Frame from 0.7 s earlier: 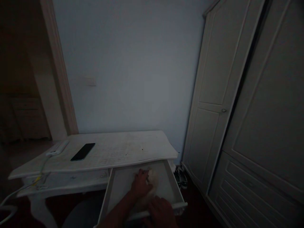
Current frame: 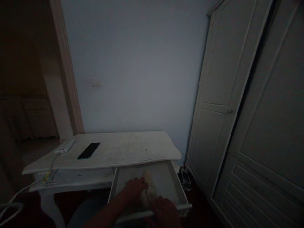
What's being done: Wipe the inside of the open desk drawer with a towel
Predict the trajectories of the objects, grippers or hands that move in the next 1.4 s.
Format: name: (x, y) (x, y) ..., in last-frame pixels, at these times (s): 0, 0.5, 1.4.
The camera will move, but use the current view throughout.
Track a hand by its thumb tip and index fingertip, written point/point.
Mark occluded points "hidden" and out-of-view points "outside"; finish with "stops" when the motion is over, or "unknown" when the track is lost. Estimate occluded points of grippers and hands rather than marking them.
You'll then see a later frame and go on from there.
cream patterned towel: (147, 191) (143, 197) (133, 195)
left hand: (139, 207)/(146, 188) (143, 203)/(146, 187) (133, 202)/(139, 179)

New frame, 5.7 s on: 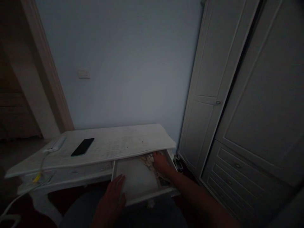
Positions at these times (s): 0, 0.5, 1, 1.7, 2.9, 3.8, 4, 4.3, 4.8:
cream patterned towel: (155, 166) (157, 167) (134, 183) (159, 172) (151, 188) (152, 173) (157, 168) (153, 168) (130, 185)
left hand: (120, 192)/(124, 178) (120, 192)/(125, 177) (122, 191)/(125, 174) (127, 206)/(125, 200) (125, 207)/(124, 197) (125, 207)/(124, 198) (126, 206)/(124, 197) (126, 207)/(125, 196) (126, 207)/(128, 195)
right hand: (154, 164)/(152, 155) (148, 159)/(149, 156) (120, 180)/(119, 178) (153, 170)/(152, 159) (147, 194)/(144, 188) (145, 178)/(141, 163) (151, 170)/(153, 155) (141, 161)/(147, 153) (121, 189)/(117, 180)

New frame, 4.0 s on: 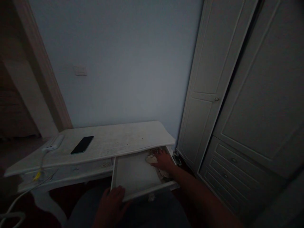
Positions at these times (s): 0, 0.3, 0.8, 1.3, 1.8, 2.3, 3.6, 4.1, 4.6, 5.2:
cream patterned towel: (157, 164) (153, 164) (130, 181) (152, 175) (157, 165) (138, 179) (136, 189) (133, 188) (167, 166) (166, 156)
right hand: (151, 166)/(153, 152) (141, 158)/(146, 150) (121, 185)/(117, 177) (155, 184)/(149, 175) (155, 162)/(152, 154) (124, 191)/(120, 185) (124, 194)/(119, 190) (126, 193)/(126, 194) (155, 180)/(155, 177) (158, 165)/(152, 162)

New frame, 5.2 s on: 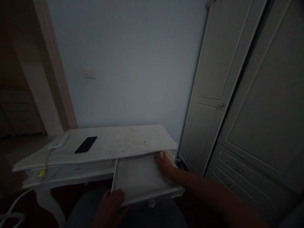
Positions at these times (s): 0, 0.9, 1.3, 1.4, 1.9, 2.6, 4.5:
cream patterned towel: (168, 161) (170, 183) (167, 185) (166, 184) (151, 185) (132, 186) (142, 187)
right hand: (159, 170)/(154, 167) (156, 191)/(157, 184) (159, 193)/(160, 187) (158, 194)/(157, 189) (153, 190)/(152, 176) (135, 194)/(129, 187) (147, 195)/(139, 183)

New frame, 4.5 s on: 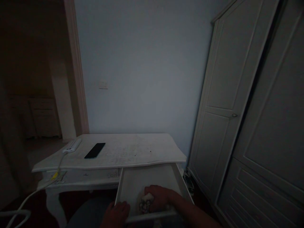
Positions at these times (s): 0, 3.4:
right hand: (152, 213)/(144, 197) (121, 214)/(118, 209)

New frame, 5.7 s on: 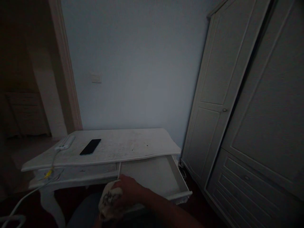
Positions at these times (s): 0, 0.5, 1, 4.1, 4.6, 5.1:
cream patterned towel: (111, 200) (123, 216) (171, 201) (192, 199) (183, 171) (186, 175)
right hand: (112, 212)/(111, 192) outside/(122, 224) (179, 214)/(171, 197) (190, 193)/(192, 185) (179, 164)/(178, 167) (184, 175)/(182, 177)

